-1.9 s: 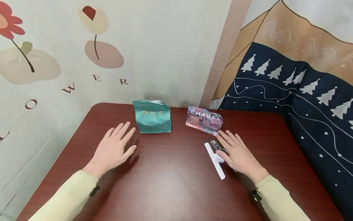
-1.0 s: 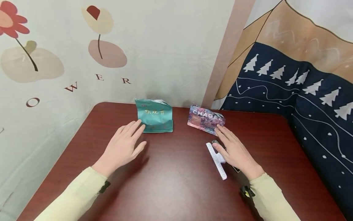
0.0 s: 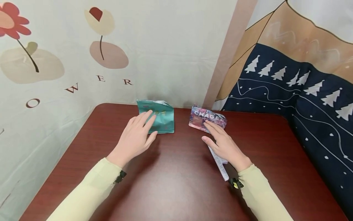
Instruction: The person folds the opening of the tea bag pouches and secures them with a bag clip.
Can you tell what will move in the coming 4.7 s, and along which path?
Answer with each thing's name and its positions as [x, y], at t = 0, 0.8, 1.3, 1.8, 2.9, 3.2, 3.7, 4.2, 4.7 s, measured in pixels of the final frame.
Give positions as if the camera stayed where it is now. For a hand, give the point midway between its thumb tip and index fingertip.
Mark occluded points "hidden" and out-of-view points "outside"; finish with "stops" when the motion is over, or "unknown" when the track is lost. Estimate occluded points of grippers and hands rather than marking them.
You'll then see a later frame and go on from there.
left hand: [150, 123] [154, 116] [152, 111] [152, 108] [153, 104] stops

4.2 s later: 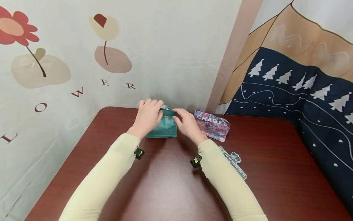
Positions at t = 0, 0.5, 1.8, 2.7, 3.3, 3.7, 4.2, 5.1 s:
left hand: [157, 108] [158, 109] [158, 111] [157, 113] [164, 115] [164, 115] [161, 115] [155, 115]

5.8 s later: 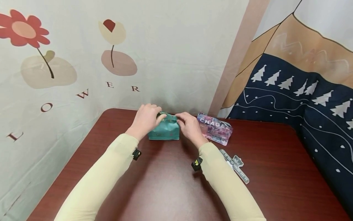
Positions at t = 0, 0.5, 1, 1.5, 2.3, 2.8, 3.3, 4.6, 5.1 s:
light purple bag clip: [226, 167] [226, 167] [226, 167] [226, 167] [226, 167] [226, 167] [226, 167] [219, 168] [220, 167]
right hand: [171, 118] [178, 123] [187, 130] [197, 137] [213, 149] [219, 157] [222, 164] [223, 170] [222, 169]

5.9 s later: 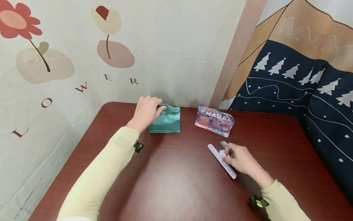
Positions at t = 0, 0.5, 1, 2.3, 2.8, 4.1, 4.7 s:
light purple bag clip: [222, 160] [219, 156] [216, 150] [210, 138] [207, 136] [200, 127] [199, 125]
right hand: [220, 157] [216, 151] [213, 148] [207, 136] [205, 134] [199, 125] [197, 122]

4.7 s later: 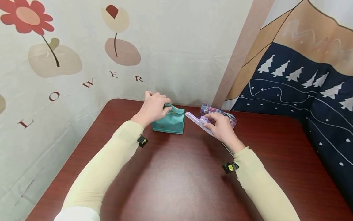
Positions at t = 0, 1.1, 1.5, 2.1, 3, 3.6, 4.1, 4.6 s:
light purple bag clip: [201, 123] [198, 118] [198, 118] [197, 116] [193, 115] stops
right hand: [199, 121] [196, 118] [196, 118] [196, 116] [190, 115] [190, 114] stops

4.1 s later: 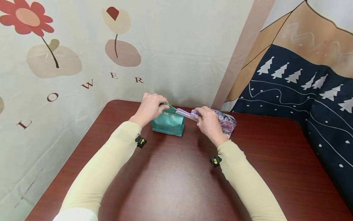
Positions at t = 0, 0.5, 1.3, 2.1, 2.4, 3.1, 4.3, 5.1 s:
light purple bag clip: [192, 116] [192, 116] [190, 115] [190, 115] [189, 115] [187, 114] [183, 112] [181, 110]
right hand: [190, 114] [189, 113] [187, 113] [186, 116] [186, 116] [184, 115] [180, 112] [179, 111]

